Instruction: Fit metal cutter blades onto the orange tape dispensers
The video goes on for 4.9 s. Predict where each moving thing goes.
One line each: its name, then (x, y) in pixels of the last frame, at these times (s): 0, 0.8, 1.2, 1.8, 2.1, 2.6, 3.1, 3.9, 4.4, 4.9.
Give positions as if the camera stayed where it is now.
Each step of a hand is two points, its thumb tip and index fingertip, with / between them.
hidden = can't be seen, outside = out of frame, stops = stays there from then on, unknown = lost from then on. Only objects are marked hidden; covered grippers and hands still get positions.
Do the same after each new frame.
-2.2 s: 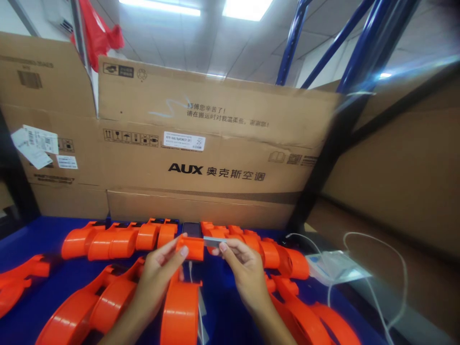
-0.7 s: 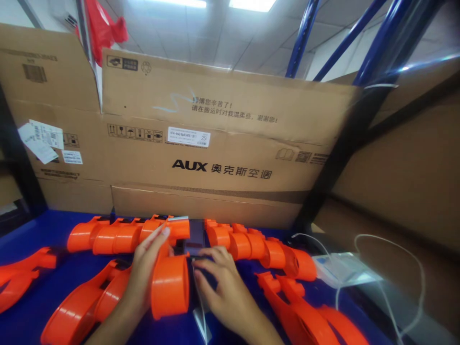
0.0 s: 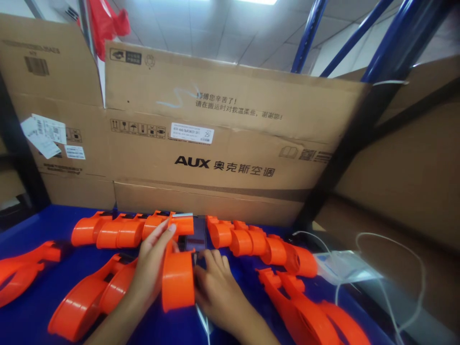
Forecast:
orange tape dispenser: (178, 270) (204, 297) (206, 300) (178, 297) (178, 299) (178, 301) (180, 302) (194, 303) stops
metal cutter blade: (183, 215) (202, 235) (204, 238) (196, 234) (196, 235) (197, 236) (198, 237) hidden hidden hidden
black blade cover: hidden (214, 242) (208, 245) (194, 241) (195, 243) (196, 244) (197, 245) (199, 246) (195, 241) (196, 243)
blue plastic side cap: hidden hidden hidden hidden hidden hidden hidden (222, 243) (213, 251) (211, 254)
left hand: (176, 225)/(175, 224) (203, 252)/(197, 227) (205, 257)/(201, 233) (190, 247)/(193, 234) (191, 248)/(193, 234) (193, 248)/(194, 235) (193, 248)/(194, 234) (203, 254)/(199, 241) (200, 250)/(194, 237) (200, 250)/(196, 238)
right hand: (194, 285)/(192, 275) (222, 246)/(219, 234) (216, 251)/(210, 239) (243, 249)/(243, 255) (240, 264)/(241, 260) (230, 273)/(229, 258) (228, 271)/(224, 262) (223, 249)/(225, 235) (217, 255)/(212, 245) (218, 259)/(214, 260)

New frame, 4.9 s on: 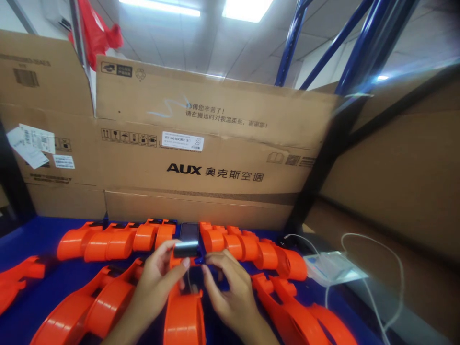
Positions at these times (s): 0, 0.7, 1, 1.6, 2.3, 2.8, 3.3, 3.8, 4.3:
orange tape dispenser: (184, 310) (187, 313) (189, 317) (181, 322) (169, 303) (182, 314) (184, 315) (206, 290) (205, 289)
black blade cover: (186, 250) (190, 253) (197, 258) hidden hidden hidden hidden hidden hidden
blue plastic side cap: (201, 261) (206, 267) (209, 270) (198, 269) (167, 242) (171, 253) (181, 261) (185, 260) (185, 260)
left hand: (190, 257)/(186, 245) (195, 260)/(187, 237) (205, 281)/(203, 250) (196, 270)/(198, 253) (168, 237)/(186, 236) (170, 247)/(193, 244) (181, 254)/(195, 246) (184, 256)/(182, 237) (185, 257)/(181, 235)
right hand: (208, 266)/(204, 267) (217, 259)/(213, 260) (215, 259)/(207, 244) (205, 264)/(207, 255) (183, 318)/(180, 323) (213, 260)/(218, 272) (212, 254)/(213, 264) (213, 259)/(213, 245) (209, 262)/(207, 247)

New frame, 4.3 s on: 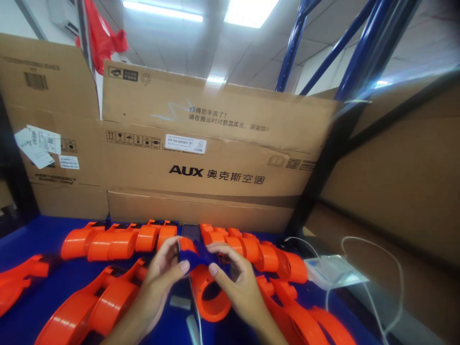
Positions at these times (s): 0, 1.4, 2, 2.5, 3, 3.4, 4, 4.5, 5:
orange tape dispenser: (209, 287) (205, 271) (93, 263) (60, 288) (34, 308) stops
orange tape dispenser: (212, 236) (212, 236) (212, 236) (212, 236) (213, 242) (213, 244) (196, 256) (167, 266) (174, 284)
metal cutter blade: (180, 302) (180, 302) (180, 302) (180, 302) (180, 302) (180, 302) (180, 302) (190, 280) (200, 261)
blue plastic side cap: (188, 260) (224, 259) (129, 217) hidden hidden hidden hidden hidden hidden
left hand: (188, 257)/(184, 235) (202, 289)/(195, 239) (110, 257)/(116, 229) unknown
right hand: (211, 262)/(209, 248) (231, 273)/(221, 242) (235, 260)/(209, 248) (229, 251)/(232, 233) (220, 256)/(219, 228) (217, 259)/(217, 232) (202, 280)/(206, 244) (187, 298)/(185, 294) (205, 264)/(203, 271)

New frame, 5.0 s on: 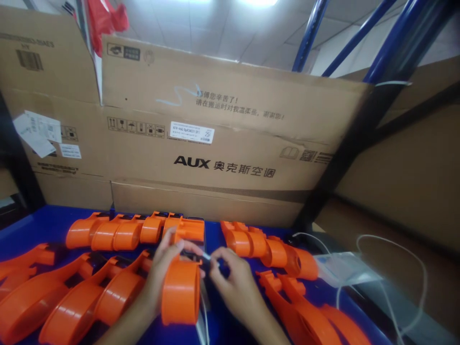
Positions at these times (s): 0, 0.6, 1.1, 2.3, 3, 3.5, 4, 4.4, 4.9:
orange tape dispenser: (180, 282) (195, 299) hidden (202, 298) (202, 302) (167, 270) (167, 270) (182, 287) (202, 302)
metal cutter blade: (206, 256) (233, 240) (230, 244) (220, 237) (210, 239) (175, 210) (176, 210) (190, 222) (203, 236)
left hand: (186, 238)/(186, 237) (198, 248)/(197, 241) unknown
right hand: (211, 259)/(210, 266) (232, 241)/(228, 241) (233, 241)/(230, 245) (234, 242)/(231, 237) (227, 248)/(222, 244) (191, 296)/(182, 269) (191, 287)/(187, 268) (202, 267)/(199, 260) (221, 254)/(218, 239)

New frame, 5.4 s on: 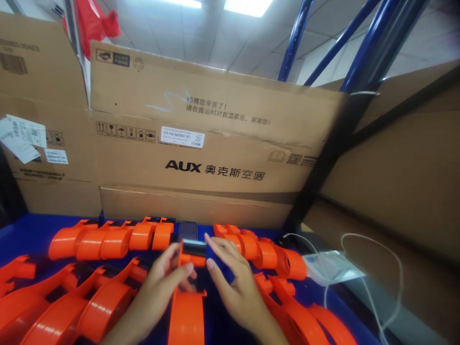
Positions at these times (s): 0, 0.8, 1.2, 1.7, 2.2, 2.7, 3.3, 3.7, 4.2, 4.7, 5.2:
orange tape dispenser: (187, 310) (180, 307) (183, 310) (184, 310) (186, 314) (181, 318) (186, 324) (184, 324) (190, 328) stops
black blade cover: (194, 248) (184, 243) (189, 250) (189, 251) (192, 255) (197, 263) (198, 269) (199, 273) (200, 279) stops
blue plastic side cap: hidden hidden (219, 251) (208, 267) (203, 270) (208, 275) (199, 274) (200, 277) (207, 296) stops
left hand: (193, 259)/(193, 247) (190, 253)/(186, 247) (195, 256)/(189, 248) (195, 257)/(191, 250) (196, 263)/(189, 248) (201, 272)/(193, 243) (200, 277)/(201, 252) (202, 280)/(203, 258) (206, 302)/(211, 273) stops
right hand: (211, 258)/(204, 235) (212, 275)/(210, 273) (216, 254)/(208, 245) (207, 266)/(208, 264) (203, 270)/(208, 276) (216, 261)/(210, 242) (204, 267)/(209, 259) (212, 257)/(209, 268) (226, 288)/(231, 278) (227, 284)/(226, 279) (234, 302)/(223, 290)

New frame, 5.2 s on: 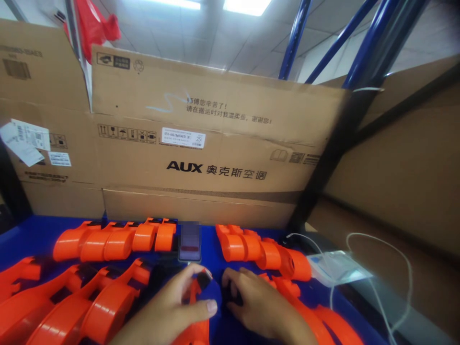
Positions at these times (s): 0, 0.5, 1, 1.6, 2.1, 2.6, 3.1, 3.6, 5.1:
orange tape dispenser: (193, 330) (193, 330) (196, 331) (199, 314) (204, 301) (208, 301) (209, 296) (193, 255) (218, 284)
black blade cover: (203, 280) (204, 280) (204, 280) hidden hidden hidden hidden hidden (204, 241)
blue plastic side cap: (211, 296) (210, 296) (208, 298) (193, 273) (187, 258) (189, 260) (187, 262) hidden (217, 261)
blue plastic side cap: hidden hidden (227, 268) (212, 260) (209, 258) (209, 261) (209, 261) hidden hidden
left hand: (208, 306)/(213, 274) (210, 305)/(213, 272) (210, 310)/(216, 275) (198, 274)/(200, 249) (191, 259)/(188, 239) (194, 262)/(190, 240) (192, 263)/(187, 236) (193, 261)/(185, 239) (204, 297)/(192, 239)
right hand: (238, 303)/(226, 292) (232, 303)/(224, 290) (220, 263)/(221, 259) (217, 261)/(211, 250) (213, 272)/(213, 252) (211, 273)/(211, 250) (212, 273)/(212, 248) (201, 287)/(205, 250) (236, 273)/(229, 242)

